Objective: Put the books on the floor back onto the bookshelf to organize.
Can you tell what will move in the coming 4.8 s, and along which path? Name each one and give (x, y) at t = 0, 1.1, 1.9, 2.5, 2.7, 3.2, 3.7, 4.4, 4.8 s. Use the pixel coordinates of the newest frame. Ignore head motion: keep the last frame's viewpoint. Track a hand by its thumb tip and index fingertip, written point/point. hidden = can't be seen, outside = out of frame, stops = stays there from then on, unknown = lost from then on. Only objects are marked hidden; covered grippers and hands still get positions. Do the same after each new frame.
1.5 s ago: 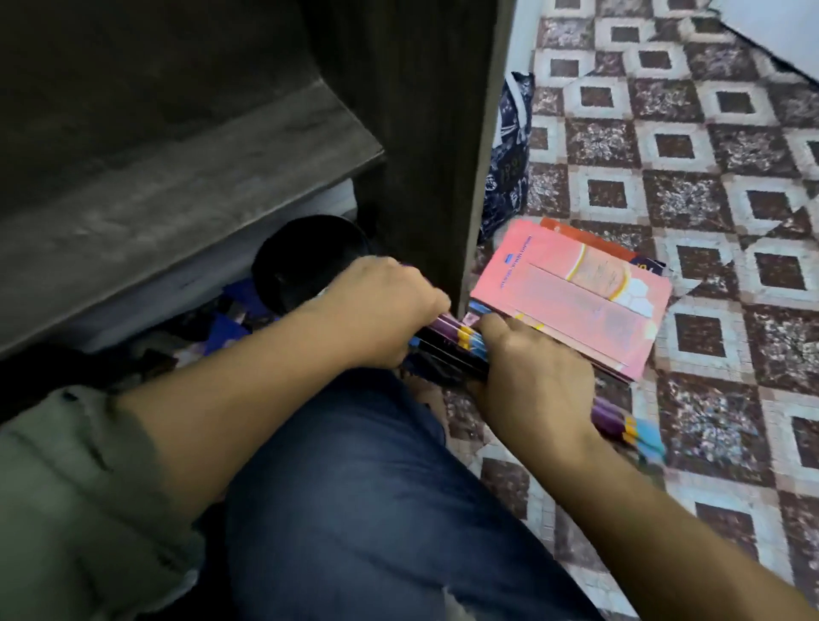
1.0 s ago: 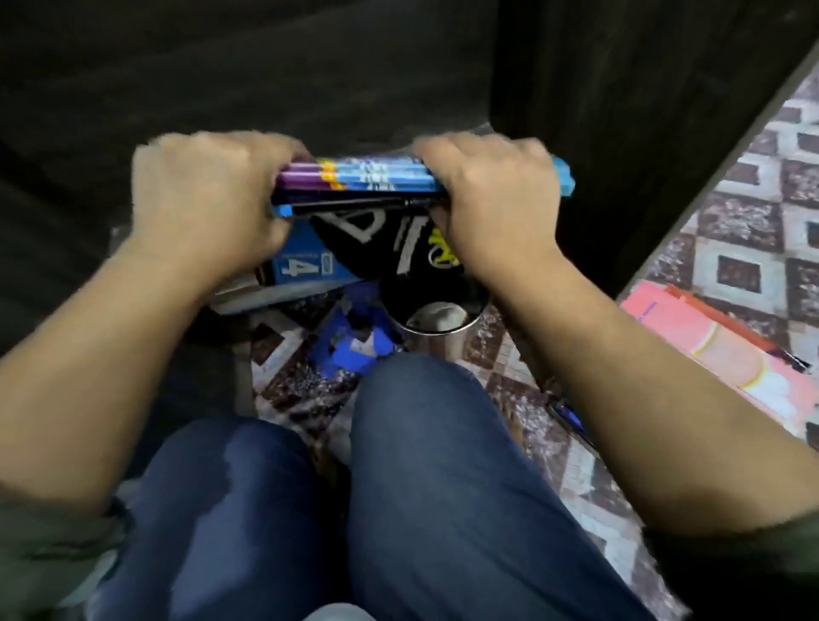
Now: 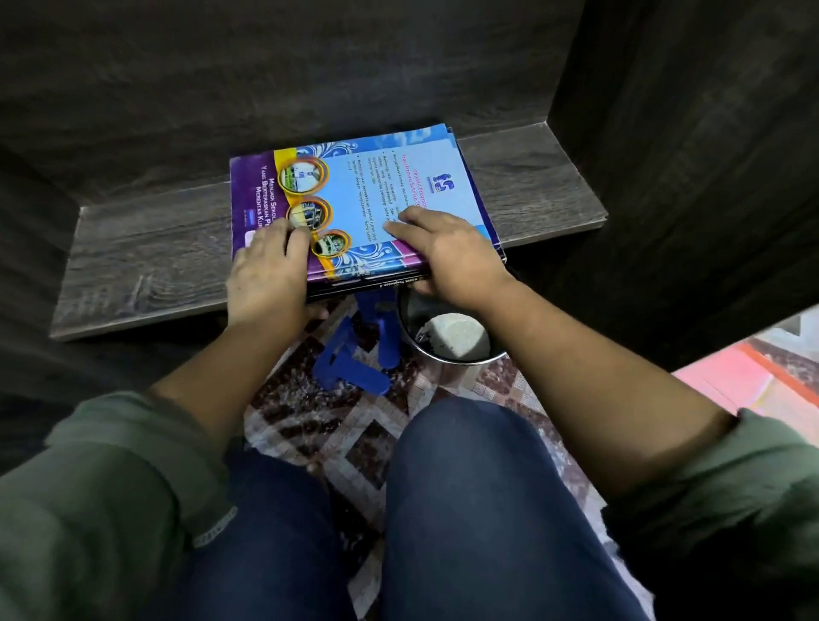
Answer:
blue and purple notebooks: (358, 205) hidden hidden hidden (323, 194) stops
purple Pengajian Am and black Modul SPM books: (377, 282) hidden hidden hidden hidden (381, 298) stops
large light pink book: (755, 391) (760, 420) (741, 422) outside (782, 487) (716, 434) (613, 122) (356, 205) (356, 185)
pink and black Science books: hidden (699, 456) (708, 448) (813, 473) (793, 513) (717, 481) (593, 256) (372, 278) (356, 255)
left hand: (325, 319)/(301, 239) (657, 419)/(690, 403) (683, 400)/(719, 387) (752, 408)/(758, 404) (700, 438)/(746, 437) (655, 425)/(675, 413) (465, 178)/(516, 118) (293, 299)/(299, 250) (321, 305)/(286, 240)
right hand: (417, 288)/(393, 224) (701, 487)/(744, 434) (709, 478)/(734, 438) outside outside (783, 491)/(764, 430) (814, 202)/(726, 116) (420, 266)/(381, 222) (395, 284)/(383, 202)

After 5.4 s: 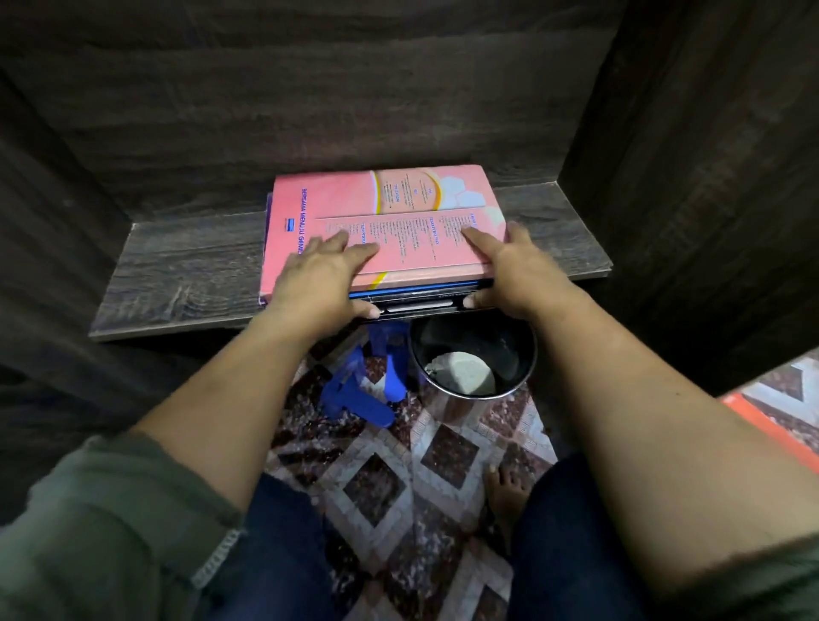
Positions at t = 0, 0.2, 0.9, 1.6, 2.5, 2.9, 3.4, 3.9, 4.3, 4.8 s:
large light pink book: (384, 228) (381, 226) (364, 211) (212, 104) outside outside outside stops
pink and black Science books: (416, 284) (415, 282) (385, 229) (385, 229) (385, 229) (385, 229) (382, 228) (378, 218) (339, 219) (200, 102)
left hand: (376, 314)/(372, 238) (376, 307)/(379, 240) (394, 259)/(385, 229) (208, 193)/(172, 50) outside outside (360, 308)/(360, 257) (333, 265)/(349, 241) (357, 247)/(344, 206) (179, 172)/(125, 145)
right hand: (466, 305)/(469, 225) (467, 297)/(463, 224) (469, 213)/(462, 203) (384, 308)/(372, 263) (382, 307)/(350, 259) (382, 296)/(350, 259) (424, 296)/(402, 244) (455, 261)/(444, 219) (418, 208)/(400, 194) (371, 311)/(362, 269)

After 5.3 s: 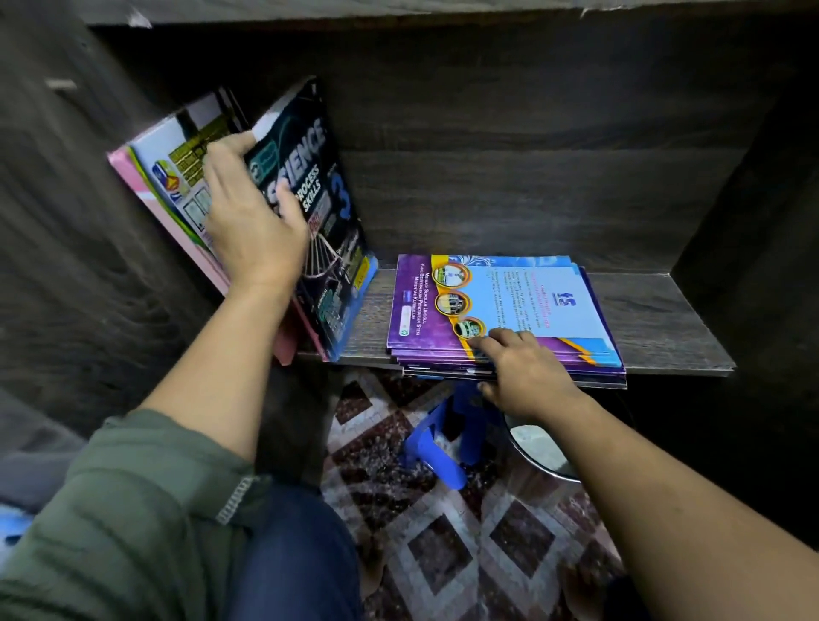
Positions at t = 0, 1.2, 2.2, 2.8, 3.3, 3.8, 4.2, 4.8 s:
blue and purple notebooks: (499, 307) (499, 307) (494, 305) (487, 277) (321, 214) (279, 224) (266, 222) (266, 222)
purple Pengajian Am and black Modul SPM books: (448, 374) (448, 374) (448, 374) (448, 374) (448, 374) (448, 374) (448, 374) (505, 311)
pink and black Science books: (307, 218) (244, 222) stops
left hand: (280, 182)/(243, 145) (463, 351)/(470, 298) (454, 349)/(466, 338) (446, 319)/(458, 290) (314, 220)/(248, 142) (242, 213)/(175, 150) (405, 291)/(399, 227) (460, 366)/(481, 328)
right hand: (475, 379)/(469, 329) (519, 368)/(512, 319) (526, 358)/(526, 319) (534, 279)/(527, 252) (479, 382)/(477, 340) (479, 382)/(473, 338) (506, 384)/(497, 330) (534, 378)/(523, 320)

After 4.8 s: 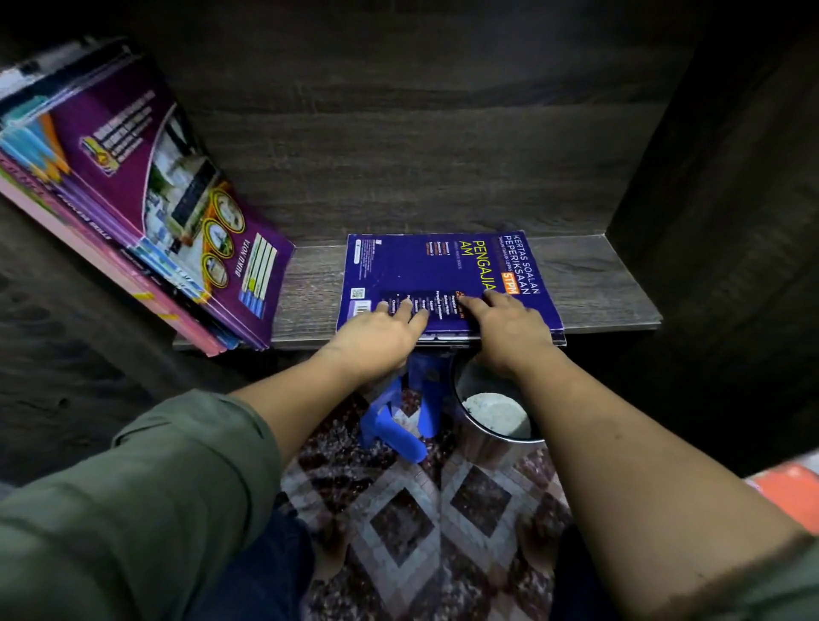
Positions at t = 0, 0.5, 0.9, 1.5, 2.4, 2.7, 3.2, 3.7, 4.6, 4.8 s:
blue and purple notebooks: (160, 205) (160, 205) (160, 205) (160, 205) (6, 136) (58, 176) (22, 107) (132, 313) (132, 265) hidden
purple Pengajian Am and black Modul SPM books: (445, 282) (431, 266) (355, 218) (220, 178) (113, 192) (139, 189) (115, 179) (116, 187) (174, 191) (174, 191)
large light pink book: (102, 262) (102, 262) (102, 262) (102, 262) outside outside outside outside (122, 300) hidden
pink and black Science books: (83, 228) (83, 228) (83, 228) (83, 228) outside (7, 166) outside (91, 318) (124, 282) hidden
left hand: (401, 342)/(421, 300) (407, 301)/(406, 265) (337, 272)/(313, 250) (242, 232)/(175, 203) (144, 202)/outside (163, 216)/outside (120, 180)/outside (122, 182)/(2, 78) (416, 315)/(403, 270) (591, 401)/(594, 361)
right hand: (476, 347)/(463, 290) (470, 266)/(458, 260) (457, 283)/(470, 224) (417, 358)/(416, 311) (289, 369)/(291, 315) (233, 351)/(251, 287) (218, 346)/(223, 281) (289, 346)/(280, 297) (497, 323)/(500, 283) (647, 433)/(645, 387)

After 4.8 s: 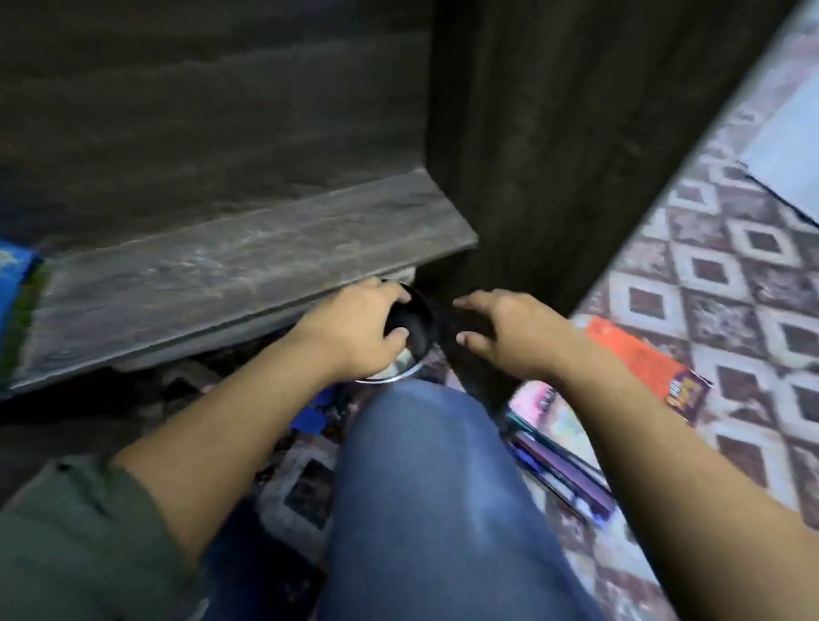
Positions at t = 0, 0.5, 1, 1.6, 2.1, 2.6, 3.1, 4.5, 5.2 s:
small book stack with Newsflash comic on top: hidden (624, 425) (613, 428) (622, 408) (610, 407) (610, 403) (628, 388) (467, 299) (418, 236)
left hand: (406, 327)/(407, 290) (552, 398)/(563, 394) (556, 363)/(548, 356) (560, 359)/(553, 365) (562, 359)/(555, 366) (563, 358)/(554, 365) (560, 359)/(553, 365) (415, 271)/(436, 255) (348, 293)/(351, 246)
right hand: (460, 339)/(456, 300) (585, 457)/(587, 426) (578, 470)/(591, 405) (589, 425)/(607, 396) (577, 427)/(589, 397) (578, 436)/(600, 394) (615, 400)/(615, 389) (523, 337)/(529, 296) (431, 317)/(420, 261)

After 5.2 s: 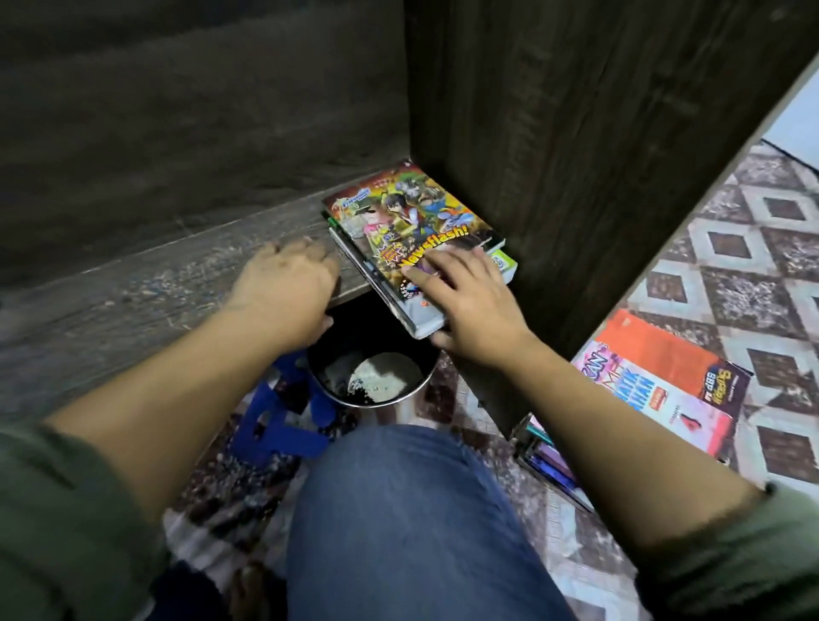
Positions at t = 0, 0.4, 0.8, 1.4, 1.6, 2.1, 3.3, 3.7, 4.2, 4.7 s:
small book stack with Newsflash comic on top: (412, 237) (393, 213) (398, 209) (395, 214) (395, 214) (395, 214) (395, 214) (395, 214) (395, 214) hidden
pink Anjakan Prima and teal workbooks: (646, 397) (646, 397) (646, 397) (642, 418) (635, 417) (642, 409) (691, 380) (656, 398) (633, 480) (199, 281)
left hand: (334, 313)/(334, 257) (405, 299)/(389, 257) (395, 283)/(387, 263) (638, 355)/(601, 367) (577, 356)/(561, 357) (585, 359)/(569, 360) (588, 356)/(572, 355) (598, 358)/(579, 368) (564, 446)/(571, 418) (91, 261)/(106, 210)
right hand: (434, 331)/(416, 267) (430, 308)/(426, 249) (431, 282)/(436, 243) (594, 475)/(601, 439) (595, 479)/(611, 418) (600, 451)/(610, 430) (707, 379)/(717, 362) (660, 418)/(663, 402) (635, 489)/(630, 453) (345, 222)/(305, 186)

